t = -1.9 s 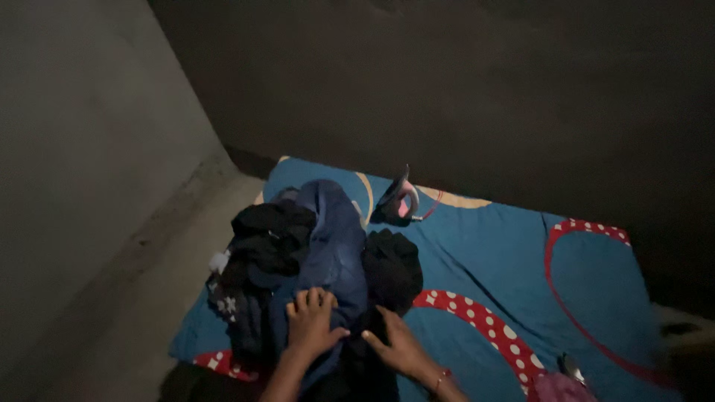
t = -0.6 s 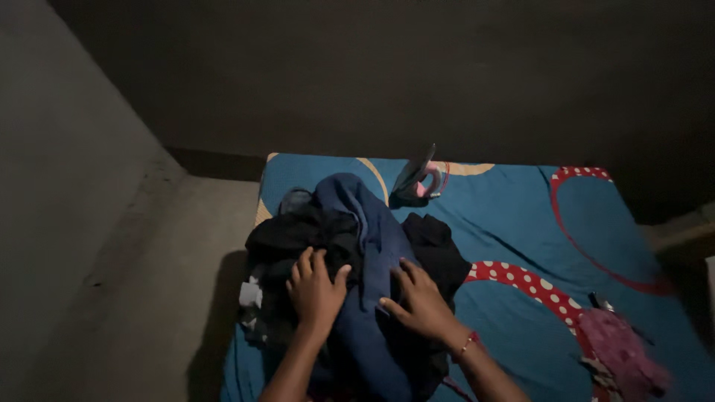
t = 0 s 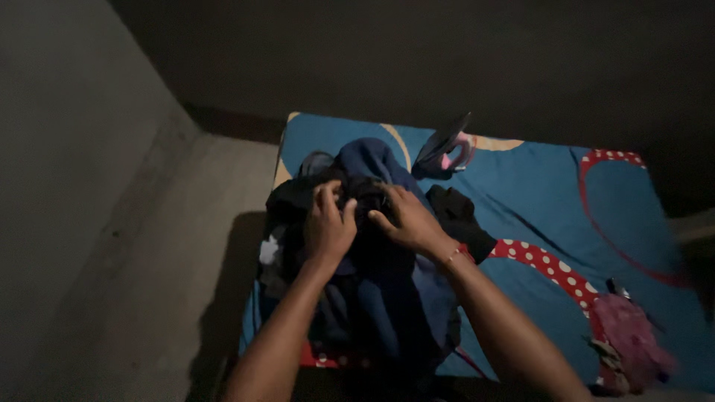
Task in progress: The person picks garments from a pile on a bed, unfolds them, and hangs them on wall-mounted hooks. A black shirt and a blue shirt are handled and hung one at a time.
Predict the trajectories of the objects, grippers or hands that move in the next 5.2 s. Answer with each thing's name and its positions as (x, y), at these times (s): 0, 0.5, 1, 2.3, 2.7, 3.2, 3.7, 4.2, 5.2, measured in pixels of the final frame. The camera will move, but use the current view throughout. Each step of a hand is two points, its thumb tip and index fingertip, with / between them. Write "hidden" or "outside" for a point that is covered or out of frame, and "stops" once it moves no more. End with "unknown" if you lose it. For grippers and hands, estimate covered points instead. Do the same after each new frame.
black shirt: (341, 207) (352, 216) (417, 192) (566, 283) (691, 358) outside (668, 333) (616, 297) (654, 297)
left hand: (354, 199)/(341, 182) (354, 210)/(335, 188) (347, 181)/(351, 184) (504, 240)/(505, 235) (568, 335)/(573, 316) (705, 351)/outside (653, 276)/(666, 272) (562, 169)/(555, 184) (603, 188)/(596, 173)
right hand: (372, 217)/(380, 185) (384, 206)/(387, 195) (533, 145)/(520, 145) outside outside outside outside outside/(703, 328) outside

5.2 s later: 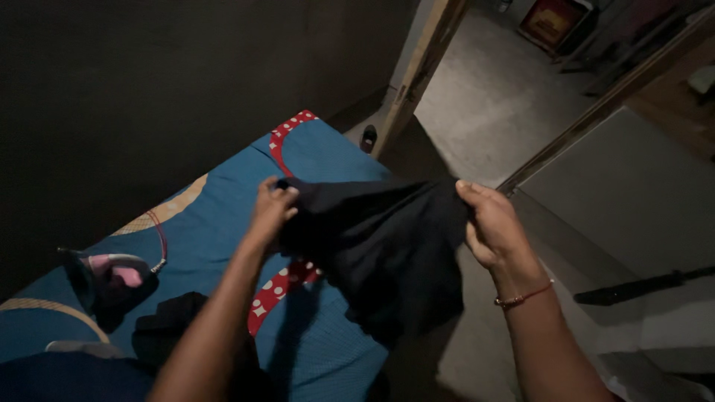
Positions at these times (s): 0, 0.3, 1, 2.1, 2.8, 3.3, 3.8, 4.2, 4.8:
black shirt: (385, 248) (390, 235) (379, 259) (338, 248) (341, 294) (365, 286) (388, 255) (407, 203) (436, 196)
left hand: (290, 191)/(277, 178) (357, 209)/(368, 224) (401, 190)/(402, 202) (414, 223)/(422, 212) (404, 226)/(420, 204) (394, 208)/(395, 191) (371, 199)/(380, 175) (352, 110)/(367, 95) (376, 80)/(362, 85)
right hand: (463, 182)/(445, 188) (500, 168)/(477, 161) (398, 244)/(415, 210) (362, 337)/(346, 323) (404, 198)/(412, 188) (397, 216)/(400, 190) (438, 169)/(433, 172) (483, 128)/(472, 135) (534, 109)/(531, 132)

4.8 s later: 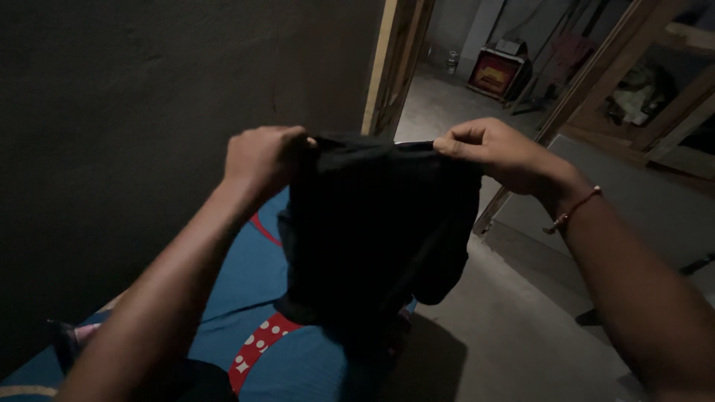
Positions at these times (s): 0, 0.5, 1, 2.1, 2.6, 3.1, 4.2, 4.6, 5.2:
black shirt: (378, 229) (412, 228) (474, 248) (625, 212) (664, 222) (675, 215) outside outside outside
left hand: (314, 139)/(305, 145) (367, 144)/(365, 144) (455, 158)/(471, 133) (603, 85)/(611, 119) (639, 102)/(635, 127) (633, 138)/(623, 134) outside outside outside
right hand: (437, 149)/(443, 167) (490, 113)/(484, 121) (531, 139)/(523, 152) outside/(706, 126) outside outside outside outside outside

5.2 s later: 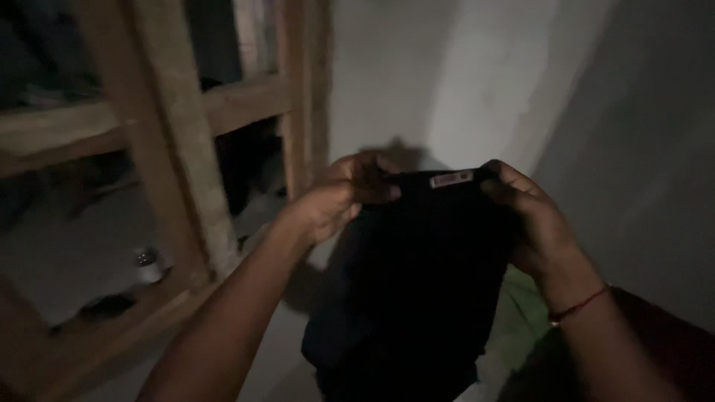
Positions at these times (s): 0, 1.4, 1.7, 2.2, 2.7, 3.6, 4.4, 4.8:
black shirt: (413, 285) (590, 72) (618, 58) (616, 70) (620, 89) (642, 61) (647, 51) (621, 62)
left hand: (396, 195)/(402, 174) outside outside outside outside outside outside outside
right hand: (487, 186)/(481, 184) outside outside outside outside outside outside outside

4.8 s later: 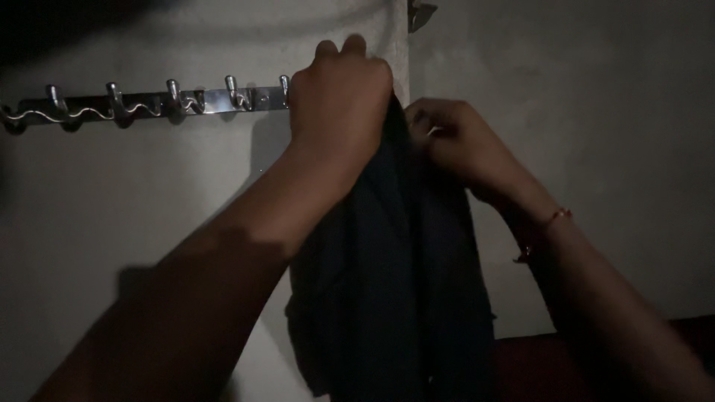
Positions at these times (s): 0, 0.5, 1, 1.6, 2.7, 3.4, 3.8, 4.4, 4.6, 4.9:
black shirt: (397, 257) (381, 271) (405, 224) (375, 261) (380, 263) (368, 289) (376, 282) (403, 279) (394, 295) (394, 295)
left hand: (357, 109)/(364, 92) (384, 126)/(366, 114) (353, 40)/(348, 11) (368, 158)/(366, 137) (343, 236)/(333, 236) (335, 210)/(329, 198) (341, 229)/(331, 205) (425, 286)/(432, 269) (486, 320)/(489, 304) (563, 355)/(572, 350)
right hand: (409, 135)/(399, 140) (391, 132)/(390, 129) (436, 37)/(432, 65) (385, 131)/(392, 138) (391, 245)/(389, 231) (364, 209)/(372, 163) (376, 224)/(380, 181) (457, 263)/(457, 237) (509, 312)/(496, 293) (628, 366)/(609, 345)

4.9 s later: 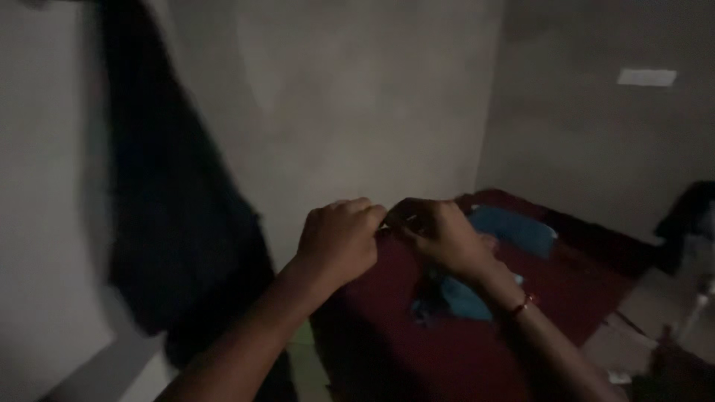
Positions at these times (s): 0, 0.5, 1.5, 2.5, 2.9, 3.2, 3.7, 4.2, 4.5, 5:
left hand: (365, 230)/(371, 225) (497, 287)/(499, 282) outside outside outside outside outside outside outside outside
right hand: (405, 226)/(394, 215) (550, 284)/(539, 272) outside outside outside outside outside outside outside outside

